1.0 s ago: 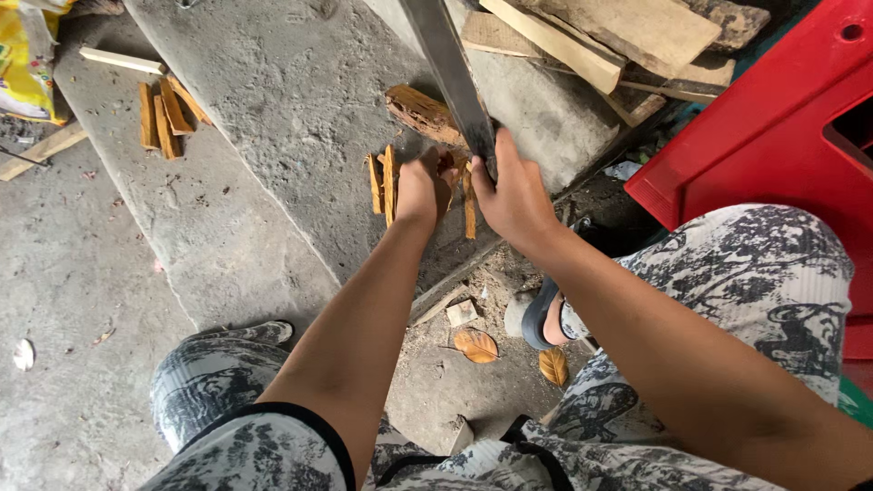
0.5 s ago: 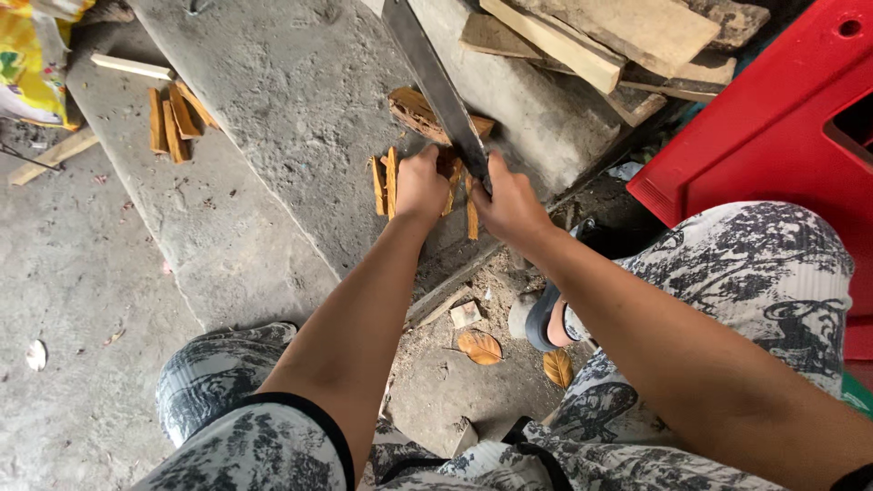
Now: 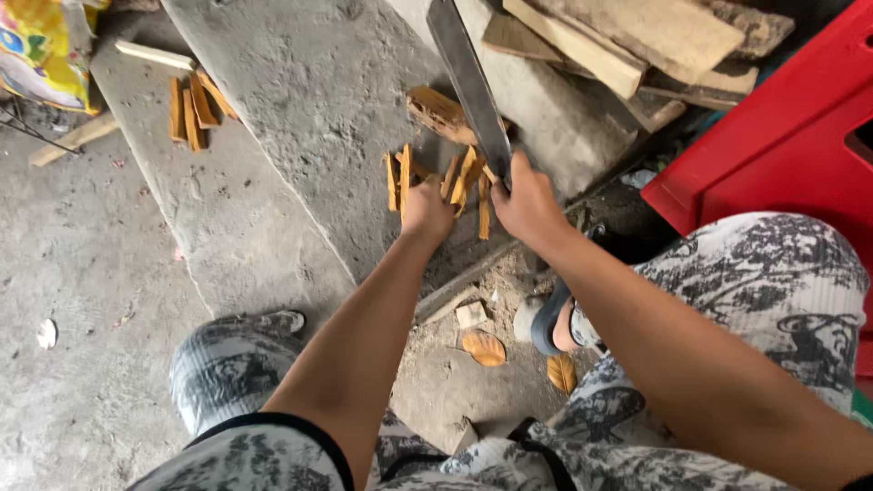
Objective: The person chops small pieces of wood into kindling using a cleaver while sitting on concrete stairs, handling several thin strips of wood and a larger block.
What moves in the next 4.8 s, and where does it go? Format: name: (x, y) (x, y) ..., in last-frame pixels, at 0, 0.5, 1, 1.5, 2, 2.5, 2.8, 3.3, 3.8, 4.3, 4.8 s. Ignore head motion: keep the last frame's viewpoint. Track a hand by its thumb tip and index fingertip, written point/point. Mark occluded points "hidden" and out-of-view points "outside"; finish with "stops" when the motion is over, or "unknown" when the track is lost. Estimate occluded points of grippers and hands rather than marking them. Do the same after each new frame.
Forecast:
long steel cleaver: (471, 85) (481, 71) (479, 114) (471, 120) (485, 115) (491, 80) (468, 126) (468, 126) (468, 134) (534, 52) (516, 68)
thick orange wood stick: (464, 175) (457, 180) (461, 173) (461, 172) (469, 183) (454, 125) (465, 191) (464, 189) (453, 184) (482, 68) (477, 76)
left hand: (455, 204)/(442, 181) (463, 171)/(448, 161) (461, 174)/(450, 168) (467, 173)/(451, 172) (462, 180)/(455, 147) (449, 189)/(415, 143) (401, 226)/(372, 180) (400, 222)/(386, 181) (415, 212)/(388, 185) (406, 219)/(390, 186) (406, 220)/(393, 187)
right hand: (493, 182)/(508, 168) (503, 174)/(518, 159) (505, 216)/(506, 198) (502, 215)/(509, 202) (518, 210)/(520, 192) (514, 183)/(526, 173) (502, 214)/(514, 204) (500, 208)/(513, 201) (495, 202)/(509, 175) (520, 159)/(534, 151) (513, 155)/(530, 151)

